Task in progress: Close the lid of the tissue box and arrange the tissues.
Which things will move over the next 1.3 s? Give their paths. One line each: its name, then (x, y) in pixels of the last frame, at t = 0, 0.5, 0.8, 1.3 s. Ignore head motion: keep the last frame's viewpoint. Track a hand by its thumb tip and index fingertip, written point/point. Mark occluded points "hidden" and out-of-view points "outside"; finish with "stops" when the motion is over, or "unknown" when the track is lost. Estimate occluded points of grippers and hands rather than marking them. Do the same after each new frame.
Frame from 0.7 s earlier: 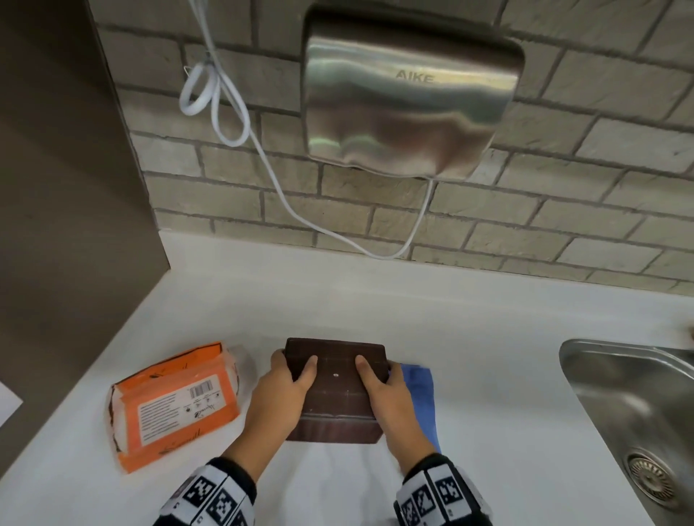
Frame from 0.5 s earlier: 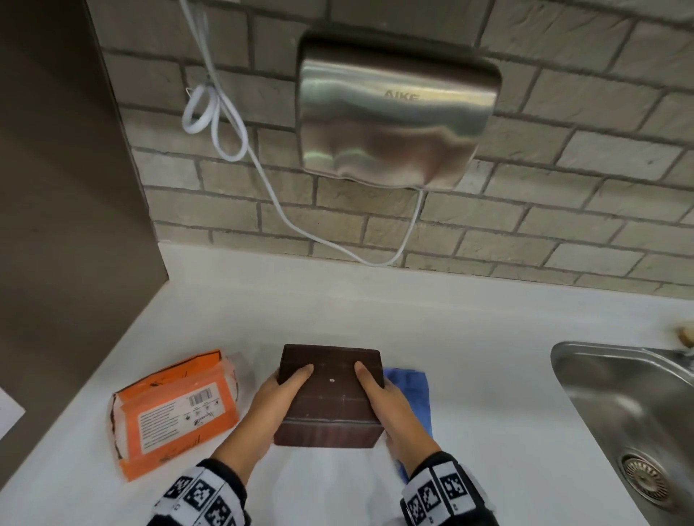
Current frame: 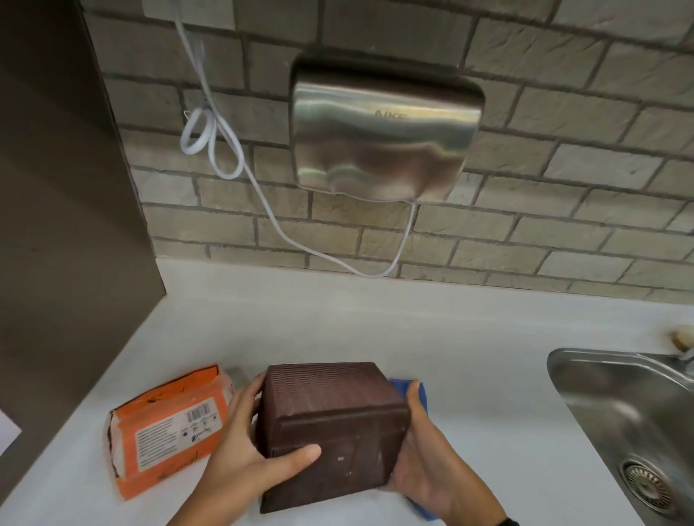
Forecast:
brown woven tissue box: (330, 434) (322, 435) (322, 418) (323, 415)
left hand: (321, 469)/(286, 373) (307, 462)/(268, 375) (289, 420)/(284, 379) (287, 418)/(277, 381)
right hand: (408, 379)/(377, 397) (366, 422)/(356, 386) (357, 406)/(352, 382) (364, 396)/(362, 381)

